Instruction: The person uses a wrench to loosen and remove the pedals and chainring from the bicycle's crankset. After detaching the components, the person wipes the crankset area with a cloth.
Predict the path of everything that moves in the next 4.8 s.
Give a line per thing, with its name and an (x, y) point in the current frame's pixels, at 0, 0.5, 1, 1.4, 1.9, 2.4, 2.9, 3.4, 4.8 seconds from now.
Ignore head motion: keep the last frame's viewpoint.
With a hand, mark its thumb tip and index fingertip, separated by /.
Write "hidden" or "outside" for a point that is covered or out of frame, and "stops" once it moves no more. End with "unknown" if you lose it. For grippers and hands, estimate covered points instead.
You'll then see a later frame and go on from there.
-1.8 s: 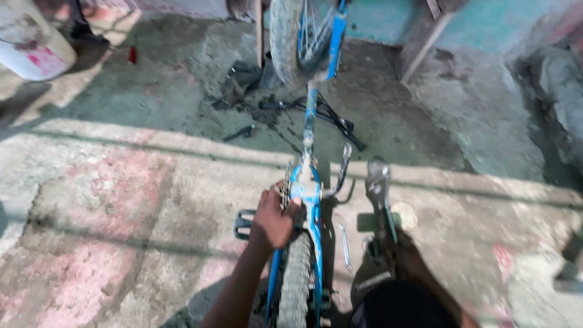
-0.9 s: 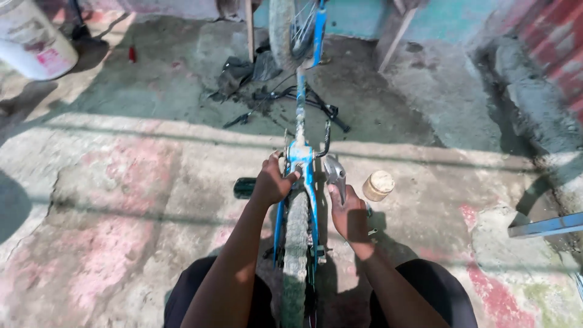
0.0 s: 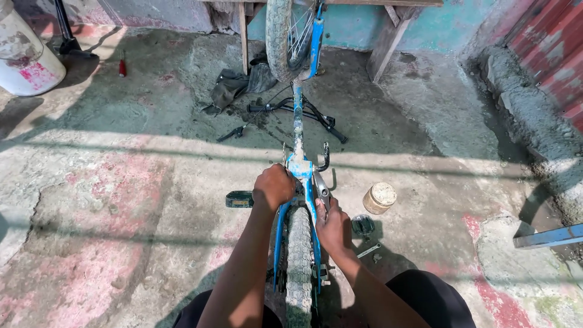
large adjustable wrench: (326, 202) (324, 205) (328, 207) (329, 210) (326, 210) (324, 226) (328, 231) (329, 225) (325, 237)
left hand: (287, 174)/(283, 180) (287, 174)/(283, 180) (288, 181)/(279, 172) (302, 174)/(280, 160) (290, 162)/(279, 159) (276, 165)/(275, 177) (272, 163)/(278, 185) (276, 160)/(280, 182) (277, 166)/(277, 179)
right hand: (318, 201)/(327, 203) (319, 206)/(325, 204) (320, 198)/(325, 208) (315, 198)/(327, 215) (314, 197)/(322, 215) (312, 195)/(316, 212) (314, 193)/(317, 214) (316, 199)/(327, 216) (310, 199)/(318, 217)

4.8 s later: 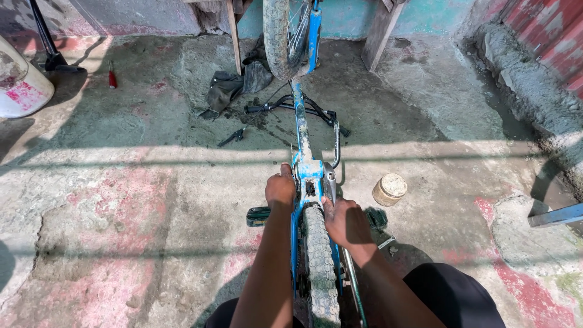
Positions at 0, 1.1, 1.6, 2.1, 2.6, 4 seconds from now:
large adjustable wrench: (342, 237) (355, 223) (358, 227) (341, 222) (342, 236) (340, 237)
right hand: (323, 200)/(332, 217) (343, 204)/(339, 221) (340, 200)/(348, 207) (333, 206)/(344, 191) (333, 212)/(338, 196) (324, 201)/(332, 192)

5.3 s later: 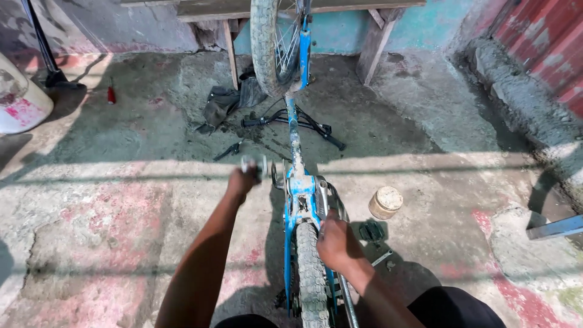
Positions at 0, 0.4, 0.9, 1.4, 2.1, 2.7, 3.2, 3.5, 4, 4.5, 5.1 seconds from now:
large adjustable wrench: (335, 251) (334, 255) (338, 259) (339, 260) (337, 259) (339, 260) (343, 262) (353, 298) (342, 290) stops
bicycle crankset with chainring and pedal: (281, 183) (283, 191) (286, 192) (284, 194) (285, 190) (287, 188) (282, 189) (282, 189) (283, 188) (283, 193) (288, 194)
left hand: (253, 168)/(257, 177) (258, 204)/(255, 203) (258, 200)/(255, 196) (256, 209)/(253, 198) (247, 165)/(245, 149) (249, 171)/(246, 158) (256, 182)/(256, 175) (257, 187)/(259, 178) (258, 170)/(258, 160) (253, 163)/(248, 152) (253, 171)/(254, 157)
right hand: (331, 234)/(329, 221) (328, 234)/(326, 226) (328, 238)/(329, 224) (329, 236)/(329, 218) (328, 238)/(328, 230) (331, 240)/(332, 219) (338, 273)/(337, 248) (349, 280)/(346, 282) (340, 172)/(330, 196) (336, 176)/(320, 185) (339, 205)/(325, 218)

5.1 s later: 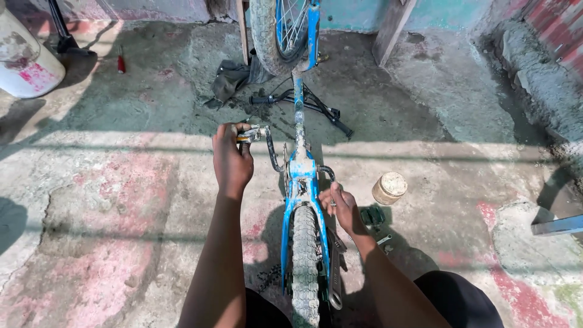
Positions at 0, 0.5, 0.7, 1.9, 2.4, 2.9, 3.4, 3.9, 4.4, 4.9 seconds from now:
left hand: (248, 142)/(250, 129) (248, 142)/(225, 132) (275, 156)/(268, 149) (277, 159)/(278, 154) stops
right hand: (335, 182)/(320, 195) (335, 171)/(333, 169) (311, 165)/(309, 160) (314, 174)/(314, 164) (313, 165)/(313, 164) (312, 160)/(312, 163) (313, 159)/(312, 164) (311, 169)/(312, 161) (310, 173)/(312, 161) (319, 162)/(317, 165)

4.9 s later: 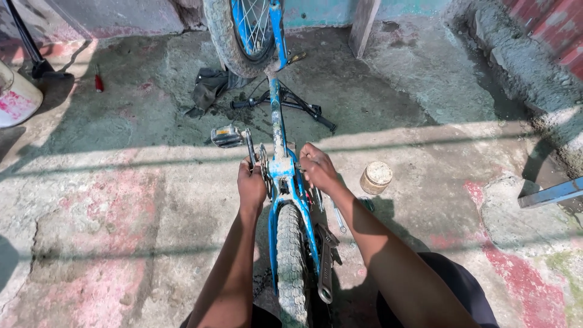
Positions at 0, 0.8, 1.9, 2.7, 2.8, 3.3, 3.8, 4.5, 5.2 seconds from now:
metal ring nut: (302, 166) (322, 195) (338, 211) hidden hidden hidden hidden hidden (341, 250)
left hand: (257, 162)/(258, 155) (257, 162)/(257, 155) (257, 162)/(255, 159) (251, 159)/(251, 162) (254, 159)/(251, 158) (257, 167)/(251, 158) (239, 201)/(239, 177) (265, 157)/(260, 157) (281, 173)/(260, 165)
right hand: (302, 159)/(301, 162) (324, 183)/(322, 183) (325, 193)/(330, 195) (298, 185)/(293, 167) (293, 184)/(294, 165) (264, 190)/(296, 167) (286, 188)/(296, 168) (280, 188)/(294, 167) (297, 164)/(297, 164)

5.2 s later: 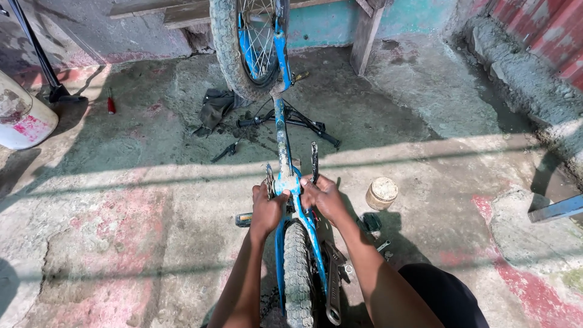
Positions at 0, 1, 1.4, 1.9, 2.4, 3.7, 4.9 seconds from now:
right hand: (303, 185)/(304, 184) (324, 197)/(312, 188) (320, 190)/(314, 174) (328, 194)/(318, 184) (323, 193)/(314, 182) (328, 194)/(315, 182) (330, 195)/(319, 202)

